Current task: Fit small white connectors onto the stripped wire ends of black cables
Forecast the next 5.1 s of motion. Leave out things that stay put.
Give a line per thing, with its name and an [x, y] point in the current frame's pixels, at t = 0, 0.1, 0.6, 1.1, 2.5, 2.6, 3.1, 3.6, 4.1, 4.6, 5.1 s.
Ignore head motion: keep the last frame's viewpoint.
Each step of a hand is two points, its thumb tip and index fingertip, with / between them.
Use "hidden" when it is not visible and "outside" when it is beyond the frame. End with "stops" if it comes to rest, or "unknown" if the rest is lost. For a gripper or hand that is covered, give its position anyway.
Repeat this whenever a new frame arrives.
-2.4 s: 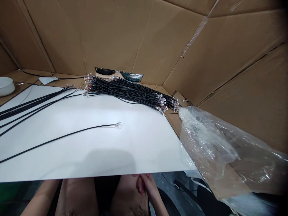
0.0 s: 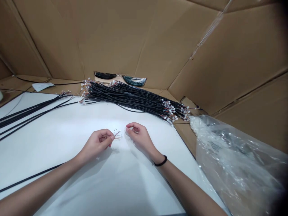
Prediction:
black cable with stripped wire ends: [50, 170] [50, 170] [52, 169] [51, 170] [47, 174] [47, 174] [47, 174] [39, 178] stops
right hand: [128, 128]/[126, 128] [129, 129]/[127, 128] [130, 129]/[126, 126] [120, 137]/[120, 137] [122, 136]/[121, 140] [122, 134]/[123, 139] [121, 134]/[123, 141] [120, 137]/[120, 141] stops

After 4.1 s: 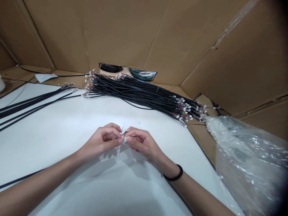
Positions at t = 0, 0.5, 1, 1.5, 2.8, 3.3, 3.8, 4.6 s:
black cable with stripped wire ends: [38, 172] [38, 172] [37, 172] [37, 172] [38, 173] [31, 177] [10, 188] [20, 183]
small white connector: [125, 139] [125, 139] [125, 138] [124, 138] [131, 136] hidden hidden hidden
left hand: [123, 139]/[120, 143] [124, 138]/[121, 142] [123, 138]/[122, 143] [123, 138]/[123, 142] [118, 137]/[119, 135] [121, 130]/[123, 132] [121, 131]/[120, 136] [123, 134]/[122, 133]
right hand: [126, 138]/[125, 142] [127, 138]/[125, 141] [127, 136]/[124, 141] [126, 137]/[125, 141] [130, 135]/[130, 139] [127, 140]/[128, 140] [124, 146]/[123, 147] [125, 137]/[124, 139]

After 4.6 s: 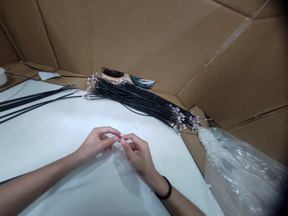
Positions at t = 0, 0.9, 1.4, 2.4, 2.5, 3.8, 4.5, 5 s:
black cable with stripped wire ends: [16, 178] [104, 146] [105, 144] [115, 143] [115, 142] [25, 173] [44, 163] [44, 163]
small white connector: hidden hidden hidden [123, 142] [124, 142] [123, 142] [118, 146] [118, 147]
left hand: [120, 137]/[119, 136] [118, 134]/[118, 140] [118, 133]/[118, 140] [120, 146]/[119, 147] [120, 145]/[118, 146] [120, 156]/[118, 158] [120, 156]/[113, 159] [120, 156]/[113, 159]
right hand: [122, 140]/[120, 142] [124, 142]/[119, 135] [124, 141]/[117, 137] [124, 137]/[123, 142] [124, 138]/[123, 141] [122, 137]/[123, 148] [118, 143]/[123, 155] [116, 145]/[121, 157]

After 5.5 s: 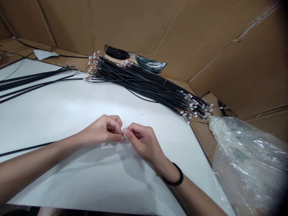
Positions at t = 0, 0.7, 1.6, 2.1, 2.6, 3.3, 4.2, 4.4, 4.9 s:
black cable with stripped wire ends: [43, 145] [38, 147] [36, 149] [35, 149] [31, 150] [38, 147] [41, 146] [44, 145] [40, 147]
small white connector: [124, 131] [121, 133] [123, 129] [128, 127] stops
left hand: [126, 139]/[120, 140] [125, 138]/[119, 140] [125, 135]/[121, 137] [120, 133]/[124, 132] [124, 131]/[123, 131] [126, 126]/[121, 130] [125, 128]/[121, 131] stops
right hand: [124, 130]/[128, 141] [123, 132]/[127, 142] [124, 129]/[127, 139] [130, 124]/[131, 134] [130, 129]/[126, 126] [129, 125]/[130, 132] stops

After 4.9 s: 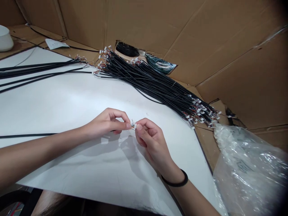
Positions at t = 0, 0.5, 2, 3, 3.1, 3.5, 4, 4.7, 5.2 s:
left hand: [133, 126]/[128, 129] [133, 127]/[128, 129] [135, 132]/[130, 133] [131, 125]/[130, 116] [131, 126]/[131, 115] [128, 123]/[133, 114] [129, 122]/[134, 119] [128, 124]/[133, 120] [128, 124]/[132, 121]
right hand: [136, 123]/[136, 130] [135, 124]/[135, 131] [137, 125]/[136, 132] [138, 130]/[134, 133] [138, 130]/[134, 133] [137, 126]/[137, 120] [136, 128]/[135, 118] [134, 131]/[135, 116] [134, 132]/[133, 117]

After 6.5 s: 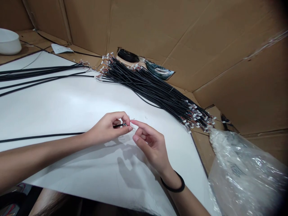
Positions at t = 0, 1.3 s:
right hand: [133, 135]/[129, 122] [135, 125]/[134, 134]

